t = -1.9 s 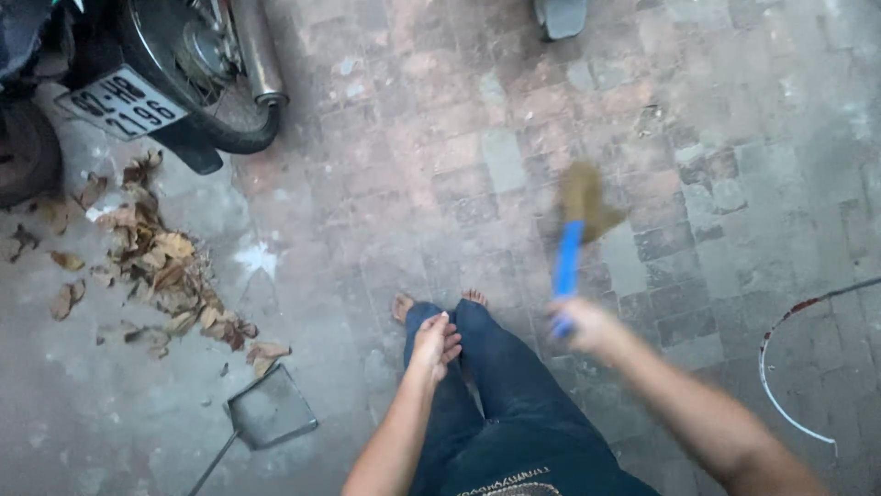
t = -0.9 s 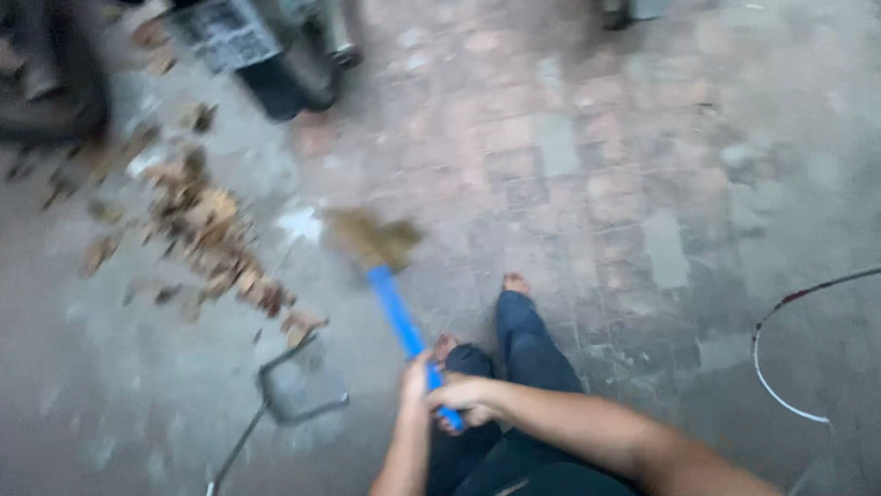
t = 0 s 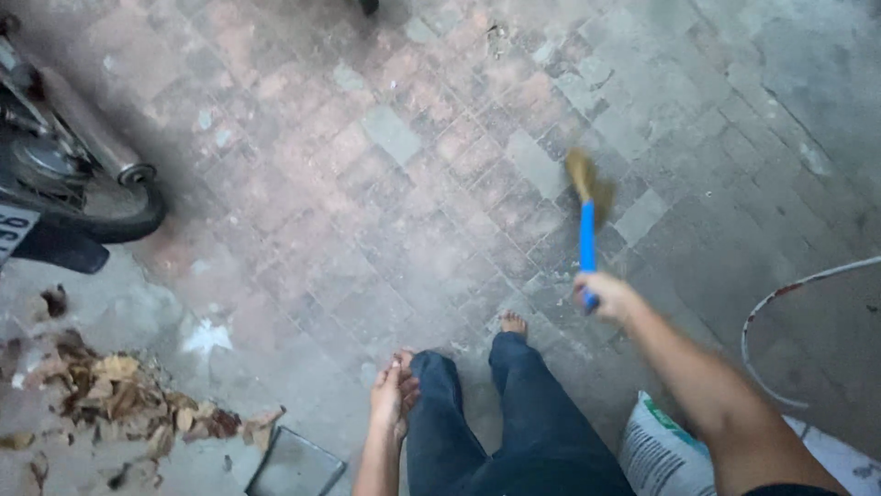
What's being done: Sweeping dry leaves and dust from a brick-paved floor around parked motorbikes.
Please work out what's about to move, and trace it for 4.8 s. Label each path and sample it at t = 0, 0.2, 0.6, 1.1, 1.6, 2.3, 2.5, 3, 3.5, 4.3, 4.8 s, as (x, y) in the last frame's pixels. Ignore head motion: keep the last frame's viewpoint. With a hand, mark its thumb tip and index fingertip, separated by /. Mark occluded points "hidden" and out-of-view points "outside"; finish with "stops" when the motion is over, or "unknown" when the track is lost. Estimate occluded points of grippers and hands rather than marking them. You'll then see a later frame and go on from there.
straw broom with blue handle: (588, 229) (497, 302) (446, 290) (442, 330) (368, 286) (232, 362) (122, 438) (129, 329) outside outside outside
left hand: (398, 363)/(406, 364) (453, 363)/(462, 369) (547, 327)/(542, 328) (490, 349)/(503, 353) (448, 338)/(453, 333) (281, 413)/(284, 409) (276, 412)/(268, 408) (219, 439)/(206, 437) (91, 425)/(85, 424) outside outside
right hand: (569, 288)/(571, 290) (528, 403)/(523, 385) (584, 374)/(555, 344) (513, 398)/(516, 395) (513, 326)/(490, 299) (311, 399)/(306, 374) (239, 404)/(244, 399) (190, 358)/(197, 355) (38, 382)/(53, 383) outside outside

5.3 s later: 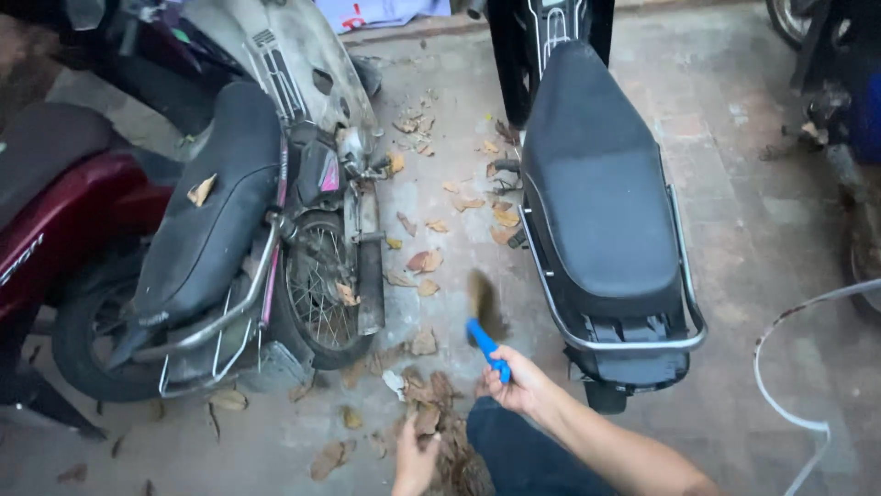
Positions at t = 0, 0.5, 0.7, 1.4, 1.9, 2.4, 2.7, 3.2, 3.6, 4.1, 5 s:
straw broom with blue handle: (480, 336) (462, 229) (512, 191) (409, 202) (441, 243) (521, 381) (411, 382) outside (409, 446) (401, 309) (403, 131)
left hand: (440, 430)/(417, 404) (452, 233)/(468, 247) (538, 220)/(528, 208) (441, 265)/(438, 253) (451, 297)/(449, 289) (506, 485)/(512, 449) (441, 441)/(439, 424) outside outside (448, 362)/(445, 356) (478, 181)/(476, 179)
right hand: (494, 351)/(494, 364) (562, 328)/(528, 310) (609, 380)/(577, 337) outside/(471, 459) (323, 446)/(387, 389) outside outside outside outside outside (377, 347)/(423, 281)

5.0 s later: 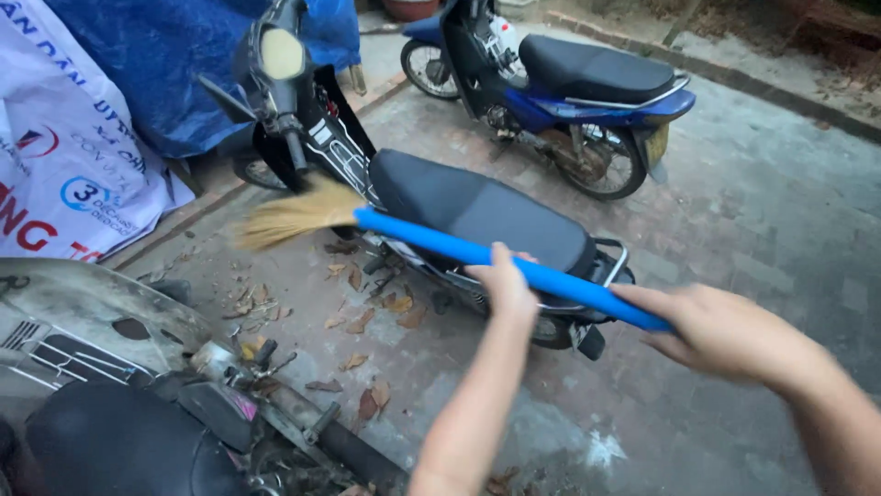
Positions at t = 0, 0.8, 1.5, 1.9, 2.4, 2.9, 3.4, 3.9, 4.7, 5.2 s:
straw broom with blue handle: (440, 244) (461, 279) (435, 349) (426, 314) (426, 310) (462, 321) (512, 311) (525, 372) (583, 492) (684, 451)
left hand: (499, 241)/(485, 246) (515, 311)/(509, 311) (487, 360)/(486, 366) (496, 356)/(462, 349) (497, 357)/(460, 346) (545, 390)/(499, 380) (622, 408)/(555, 382) (550, 371)/(541, 371) (580, 480)/(559, 470) outside/(587, 494)
right hand: (643, 344)/(606, 289) (648, 444)/(607, 389) (569, 449)/(541, 404) (524, 420)/(512, 380) (520, 423)/(511, 382) (594, 488)/(577, 430) outside/(673, 480) outside outside outside

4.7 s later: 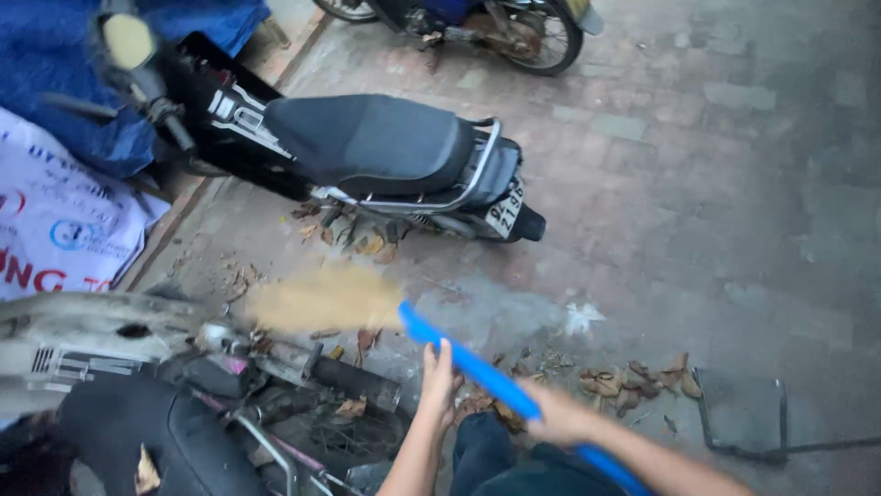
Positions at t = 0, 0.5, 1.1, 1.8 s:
straw broom with blue handle: (452, 353) (556, 298) (626, 322) (635, 333)
left hand: (446, 344)/(443, 341) (474, 362)/(474, 355) (511, 358)/(510, 354) (543, 374)/(540, 373)
right hand: (536, 422)/(516, 376) (600, 396)/(605, 344) (653, 417)/(639, 401) (632, 366)/(629, 370)

